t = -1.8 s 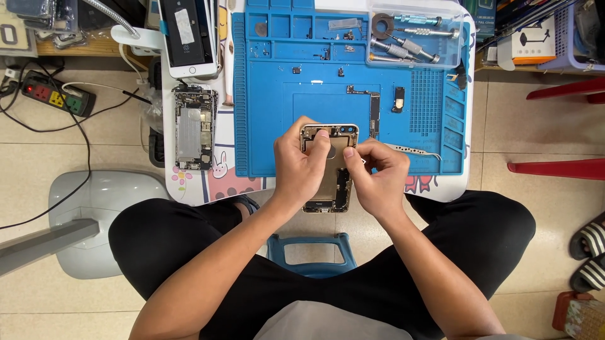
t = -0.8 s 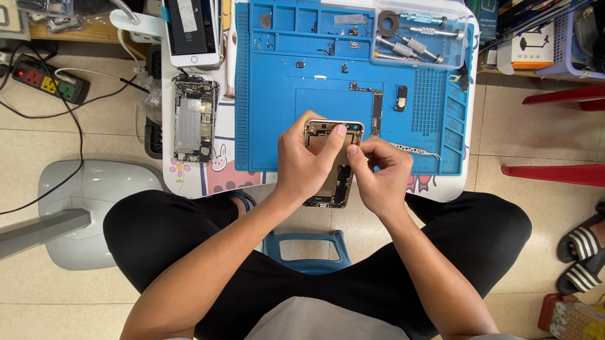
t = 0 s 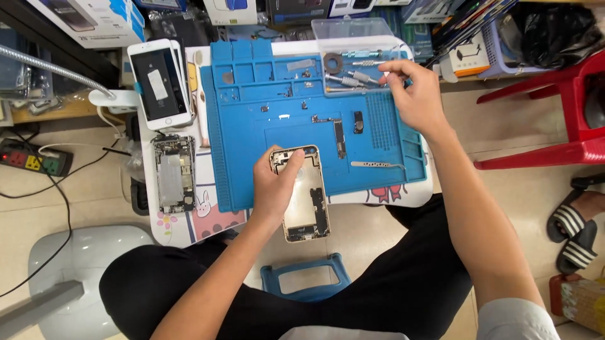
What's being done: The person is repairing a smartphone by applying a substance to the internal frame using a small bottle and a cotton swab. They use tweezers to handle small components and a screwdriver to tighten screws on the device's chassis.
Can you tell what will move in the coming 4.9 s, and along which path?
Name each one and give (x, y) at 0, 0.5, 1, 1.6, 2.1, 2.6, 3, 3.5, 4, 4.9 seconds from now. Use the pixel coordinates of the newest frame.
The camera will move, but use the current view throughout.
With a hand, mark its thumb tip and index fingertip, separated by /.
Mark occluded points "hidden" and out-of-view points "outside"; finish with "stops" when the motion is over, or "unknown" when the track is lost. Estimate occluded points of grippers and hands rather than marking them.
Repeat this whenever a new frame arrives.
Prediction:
gold phone rear housing: (301, 194) (299, 192) (302, 188) (298, 184) (299, 181) (260, 186) (247, 189) (280, 186) (310, 202) (307, 199)
white toothbrush: (200, 109) (200, 109) (200, 109) (200, 109) (200, 109) (200, 109) (254, 110) (346, 114) (366, 167) (338, 168)
left hand: (300, 152)/(290, 155) (298, 149)/(278, 144) (300, 146)/(279, 140) (292, 141)/(291, 140) (299, 141)/(298, 148) (245, 129)/(247, 146) (248, 146)/(238, 144) (289, 159)/(283, 150) (324, 175)/(313, 157) (322, 175)/(310, 156)
right hand: (390, 73)/(379, 69) (366, 55)/(363, 57) (328, 49)/(328, 52) (342, 55)/(331, 42) (379, 128)/(374, 126) (186, 108)/(206, 117) (194, 119)/(215, 123) (358, 157)/(338, 153) (384, 181)/(377, 169) (355, 175)/(347, 171)

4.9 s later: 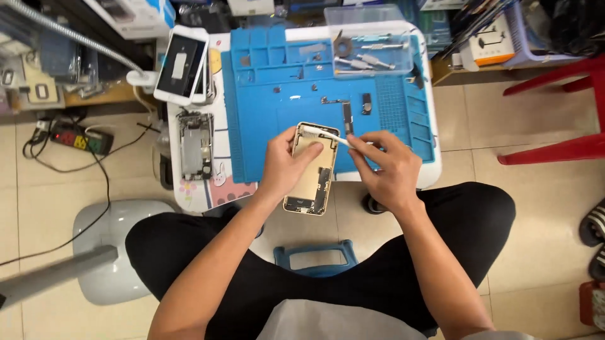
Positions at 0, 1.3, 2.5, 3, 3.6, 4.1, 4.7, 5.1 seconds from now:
gold phone rear housing: (311, 169) (313, 175) (300, 143) (274, 127) (239, 113) (241, 116) (243, 121) (272, 133)
white toothbrush: (340, 141) (349, 136) (354, 150) (304, 161) (302, 174) (314, 162) (338, 141) (320, 143)
left hand: (325, 146)/(316, 130) (327, 154)/(327, 137) (265, 107)/(292, 91) (228, 105)/(263, 77) (179, 108)/(211, 70) (180, 106)/(210, 67) (182, 108)/(216, 73) (216, 109)/(252, 87)
right hand: (356, 146)/(347, 142) (365, 134)/(357, 141) (322, 167)/(320, 173) (317, 166)/(320, 162) (312, 180)/(311, 175) (324, 167)/(327, 163) (344, 149)/(347, 145) (334, 148)/(339, 147)

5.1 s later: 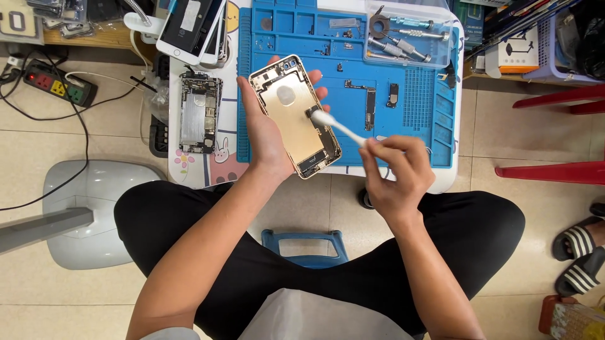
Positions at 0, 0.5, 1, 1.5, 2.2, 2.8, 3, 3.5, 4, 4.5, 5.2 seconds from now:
gold phone rear housing: (295, 116) (293, 118) (319, 93) (322, 97) (327, 94) (326, 100) (328, 100) (333, 99) (328, 98) stops
white toothbrush: (354, 137) (365, 137) (361, 85) (359, 95) (420, 22) (285, 9) (247, 28) (233, 49) stops
curved metal tweezers: (398, 142) (398, 142) (398, 142) (398, 142) (398, 142) (398, 142) (398, 143) (399, 144) (400, 145) (435, 42) (364, 27)
left hand: (237, 79)/(279, 58) (237, 87)/(284, 69) (289, 87)/(271, 57) (309, 111)/(319, 88) (330, 90)/(326, 90) (323, 92)/(323, 92) (314, 95)/(319, 91) (325, 88)/(323, 96) (329, 104)/(325, 98) (330, 96)/(325, 95) (326, 94)/(322, 97)
right hand: (364, 145)/(371, 145) (336, 156)/(332, 152) (363, 89)/(359, 87) (367, 93)/(358, 90) (438, 28)/(428, 35) (281, 9)/(291, 14) (255, 27)/(252, 44) (297, 22)/(295, 32) (413, 153)/(412, 146) (411, 69)/(419, 51) (345, 32)/(351, 31)

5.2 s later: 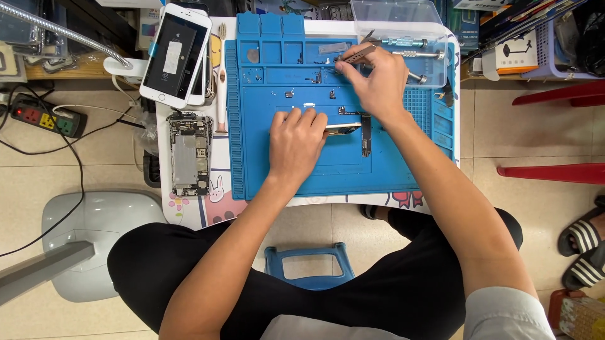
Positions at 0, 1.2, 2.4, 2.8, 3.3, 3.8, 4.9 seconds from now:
curved metal tweezers: (357, 55) (356, 56) (355, 57) (396, 79) (372, 111) (374, 111) (388, 127)
left hand: (322, 124)/(318, 130) (326, 133)/(319, 128) (351, 134)/(330, 121) (329, 116)/(327, 109) (328, 129)/(331, 131) (327, 126)/(332, 128) (326, 123)/(331, 124)
right hand: (337, 61)/(344, 60) (336, 63)/(341, 62) (336, 62)/(341, 63) (368, 86)/(370, 82) (350, 123)/(352, 119) (352, 121)/(353, 119) (368, 122)/(367, 125)

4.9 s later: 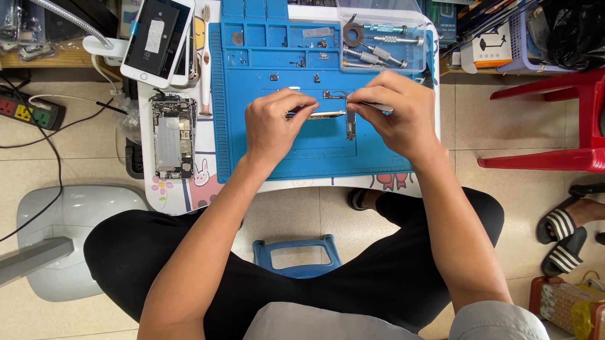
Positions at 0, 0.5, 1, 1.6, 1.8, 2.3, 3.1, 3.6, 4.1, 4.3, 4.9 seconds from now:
curved metal tweezers: (371, 105) (365, 117) (355, 121) (355, 120) (354, 119) (352, 118) (355, 97) (389, 120) (345, 127) (342, 126) (340, 126)
left hand: (311, 101)/(315, 102) (309, 100)/(315, 98) (309, 100)/(315, 98) (310, 102)/(316, 99) (310, 101)/(316, 99) (309, 101)/(316, 99) (308, 100)/(315, 98) (318, 106)/(313, 94) (302, 117)/(308, 107) (300, 117)/(307, 108) (298, 111)/(305, 109)
right hand: (351, 97)/(349, 99) (348, 106)/(344, 110) (335, 112)/(331, 113) (335, 111)/(329, 113) (335, 111)/(328, 113) (335, 111)/(328, 112) (339, 99)/(336, 99) (371, 117)/(368, 115) (331, 124)/(329, 125) (330, 123)/(328, 122) (330, 123)/(328, 120)

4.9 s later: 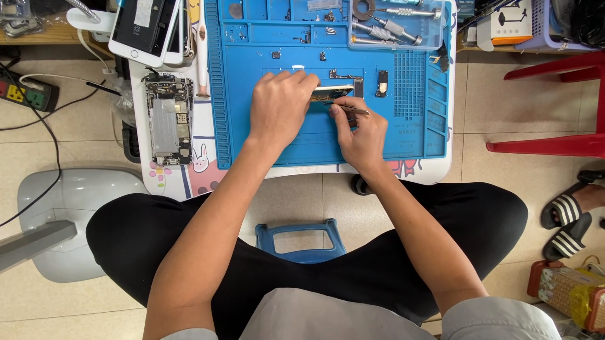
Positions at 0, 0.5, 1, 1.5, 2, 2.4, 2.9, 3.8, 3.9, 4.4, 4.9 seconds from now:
curved metal tweezers: (348, 109) (347, 108) (348, 109) (430, 116) (399, 142) (402, 142) (402, 142) hidden hidden hidden hidden
silver precision screwdriver: (397, 30) (397, 30) (397, 30) (397, 30) (397, 30) (397, 30) (400, 24) (349, 94) (347, 93) stops
left hand: (303, 92)/(311, 90) (303, 92)/(311, 90) (303, 91)/(311, 90) (304, 97)/(310, 89) (310, 102)/(312, 98) (315, 106)/(312, 98) (308, 100)/(309, 103) (310, 97)/(311, 93) (309, 97)/(312, 91) (312, 101)/(313, 90) (314, 102)/(312, 90)
right hand: (337, 105)/(335, 103) (337, 106)/(335, 103) (338, 106)/(334, 104) (413, 109)/(410, 105) (410, 148)/(407, 143) (424, 70)/(422, 76) (408, 29)/(412, 24) (343, 95)/(344, 94) (342, 95)/(343, 95) stops

